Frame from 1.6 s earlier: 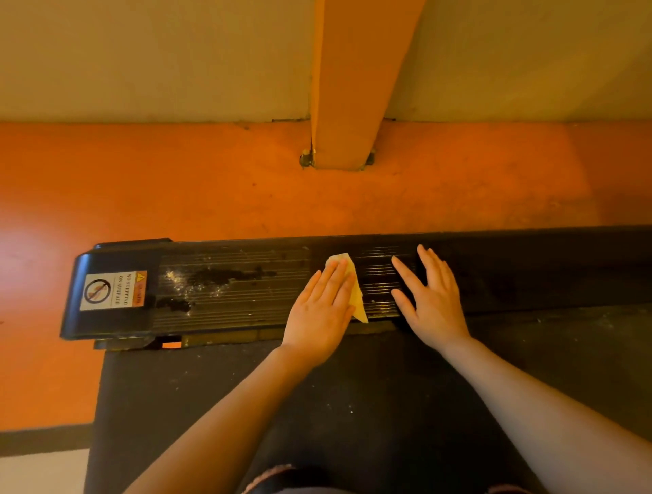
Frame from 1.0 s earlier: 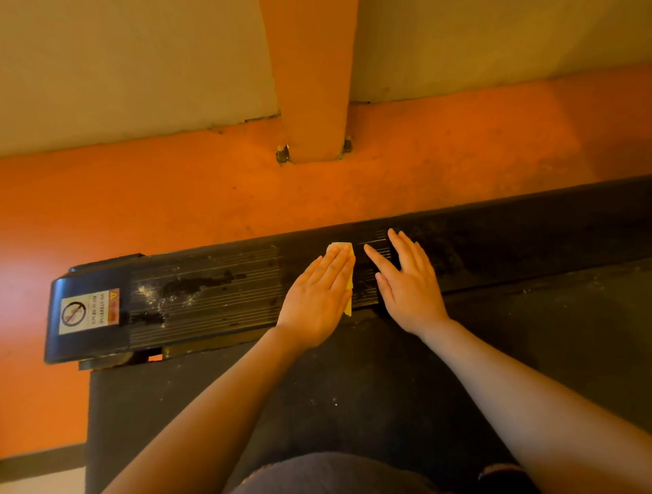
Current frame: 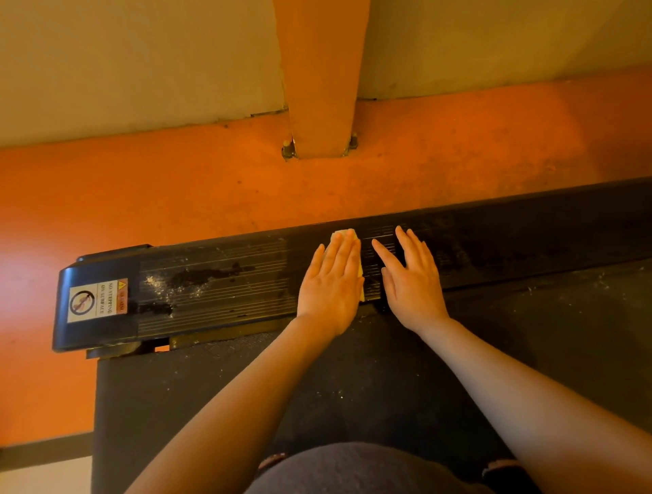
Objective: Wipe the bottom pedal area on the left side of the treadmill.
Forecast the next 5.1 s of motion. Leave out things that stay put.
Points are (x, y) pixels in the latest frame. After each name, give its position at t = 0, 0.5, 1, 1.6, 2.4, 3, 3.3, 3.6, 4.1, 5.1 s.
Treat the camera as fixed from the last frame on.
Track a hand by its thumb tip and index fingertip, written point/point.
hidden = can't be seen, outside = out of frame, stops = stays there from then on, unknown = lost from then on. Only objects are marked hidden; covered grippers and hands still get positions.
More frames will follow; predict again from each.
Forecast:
pale yellow wet wipe: (346, 260) (336, 263) (342, 263) (346, 264) (349, 264) (348, 263) (355, 265) (339, 263) (307, 280) (286, 274)
left hand: (359, 271)/(352, 233) (347, 276)/(342, 237) (347, 274)/(343, 232) (354, 274)/(346, 230) (349, 279)/(349, 224) (353, 277)/(343, 228) (359, 280)/(358, 242) (346, 278)/(340, 241) (310, 308)/(307, 268) (297, 303)/(285, 270)
right hand: (385, 268)/(380, 239) (383, 267)/(379, 239) (385, 268)/(379, 239) (385, 269)/(378, 238) (385, 268)/(379, 239) (384, 269)/(379, 238) (385, 268)/(379, 239) (384, 268)/(378, 240) (381, 267)/(376, 241) (314, 268)/(315, 242)

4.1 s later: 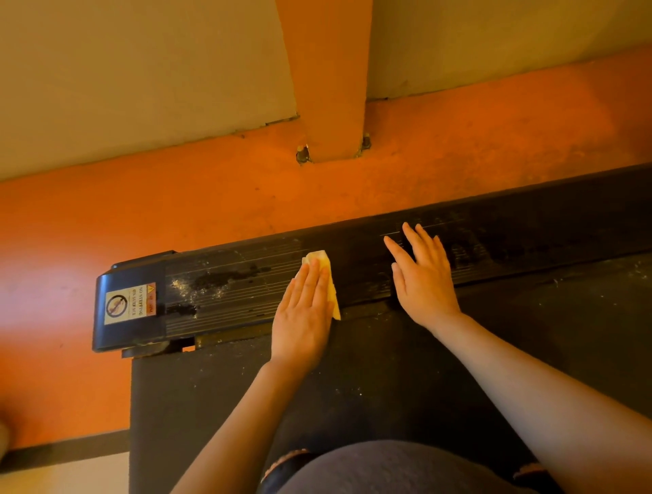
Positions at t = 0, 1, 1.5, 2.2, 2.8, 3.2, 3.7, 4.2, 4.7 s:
pale yellow wet wipe: (322, 279) (301, 274) (290, 253) (282, 276) (273, 285) (261, 267) (246, 264) (237, 265) (238, 251)
left hand: (326, 306)/(321, 268) (313, 302)/(301, 270) (309, 280)/(293, 245) (303, 302)/(284, 271) (293, 311)/(277, 280) (283, 289)/(264, 256) (271, 280)/(249, 250) (261, 281)/(238, 249) (260, 268)/(239, 235)
right hand: (395, 263)/(389, 237) (328, 267)/(328, 241) stops

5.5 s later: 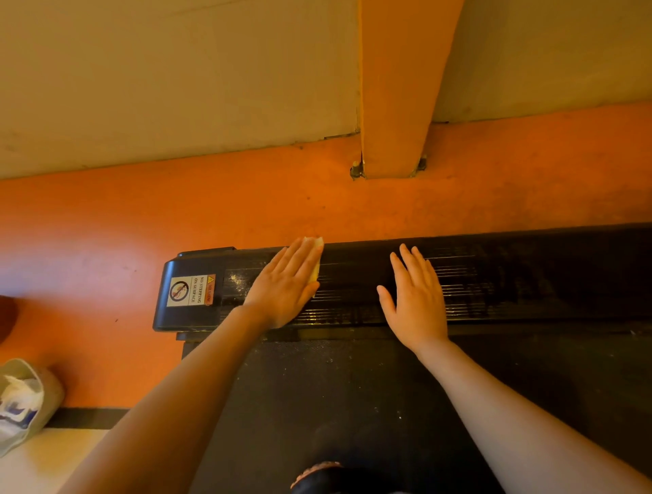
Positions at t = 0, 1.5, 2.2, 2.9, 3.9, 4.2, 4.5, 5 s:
pale yellow wet wipe: (311, 259) (290, 293) (270, 288) (255, 264) (236, 268) (235, 290) (235, 261) (272, 281)
left hand: (317, 279)/(315, 242) (300, 324)/(295, 285) (281, 315)/(272, 281) (272, 283)/(256, 252) (254, 285)/(238, 258) (253, 307)/(235, 282) (251, 277)/(235, 251) (288, 304)/(275, 271)
right hand: (381, 284)/(394, 255) (352, 299)/(356, 272) (299, 288)/(311, 258) (302, 292)/(313, 262) (303, 291)/(313, 263) (303, 292)/(313, 263) (304, 294)/(312, 262) (320, 302)/(333, 267)

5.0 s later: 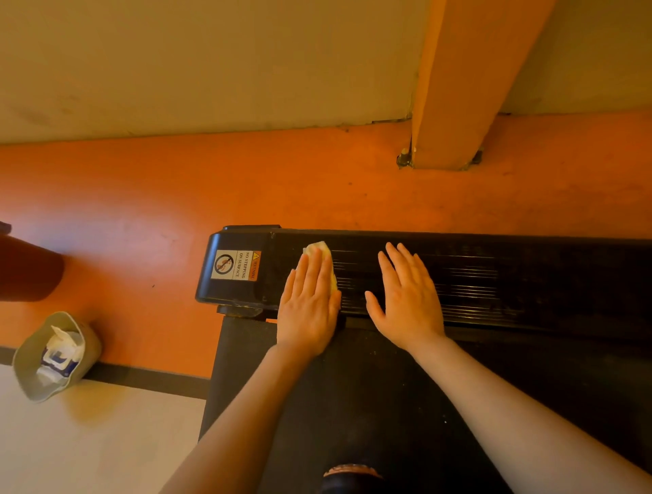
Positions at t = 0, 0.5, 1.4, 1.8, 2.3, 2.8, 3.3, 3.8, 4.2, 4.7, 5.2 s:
pale yellow wet wipe: (321, 264) (340, 243) (293, 241) (351, 285) (301, 281) (283, 277) (271, 255) (262, 247) (257, 246) (248, 244) (239, 242)
left hand: (337, 290)/(324, 253) (345, 259)/(347, 225) (305, 263)/(294, 227) (358, 312)/(356, 273) (310, 308)/(304, 269) (288, 303)/(286, 267) (279, 280)/(273, 247) (272, 269)/(264, 237) (265, 268)/(258, 235) (257, 264)/(247, 233) (251, 261)/(238, 231)
right hand: (367, 291)/(383, 256) (375, 283)/(385, 247) (375, 286)/(387, 251) (378, 286)/(388, 253) (378, 284)/(388, 252) (335, 282)/(344, 250) (296, 276)/(307, 244) (296, 275)/(307, 242) (297, 275)/(307, 242) (296, 274)/(306, 241) (289, 279)/(305, 243)

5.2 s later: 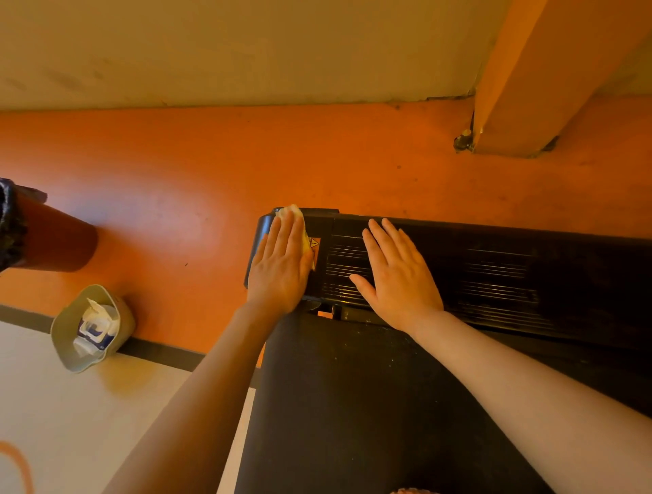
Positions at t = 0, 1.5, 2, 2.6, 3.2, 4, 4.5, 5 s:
pale yellow wet wipe: (295, 227) (270, 247) (282, 280) (289, 299) (314, 310) (290, 304) (302, 260) (315, 223)
left hand: (309, 248)/(294, 214) (283, 258)/(263, 229) (304, 299)/(276, 268) (316, 303)/(278, 286) (343, 320)/(296, 294) (315, 305)/(274, 290) (319, 280)/(299, 246) (320, 228)/(317, 208)

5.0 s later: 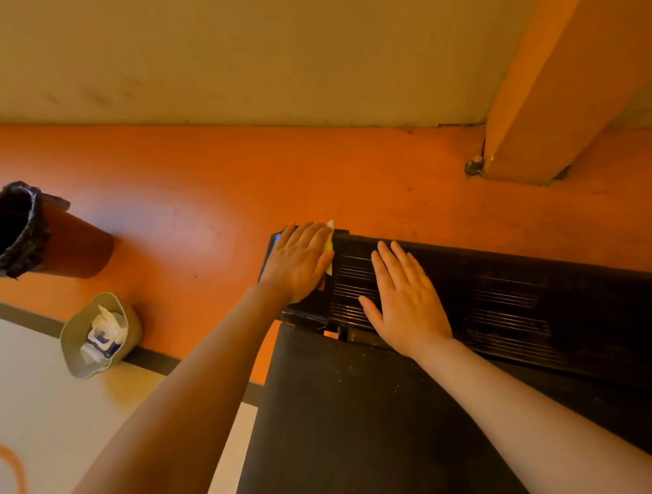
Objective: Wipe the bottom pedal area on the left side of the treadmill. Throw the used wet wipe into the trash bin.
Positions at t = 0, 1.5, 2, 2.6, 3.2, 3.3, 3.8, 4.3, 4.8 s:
pale yellow wet wipe: (325, 242) (301, 257) (315, 268) (338, 265) hidden hidden hidden hidden hidden
left hand: (330, 248)/(328, 228) (312, 269)/(300, 237) (321, 273)/(315, 252) (347, 263)/(339, 249) unknown
right hand: (362, 294)/(379, 253) (361, 291)/(379, 256) (361, 291)/(378, 256) (390, 303)/(390, 259) unknown

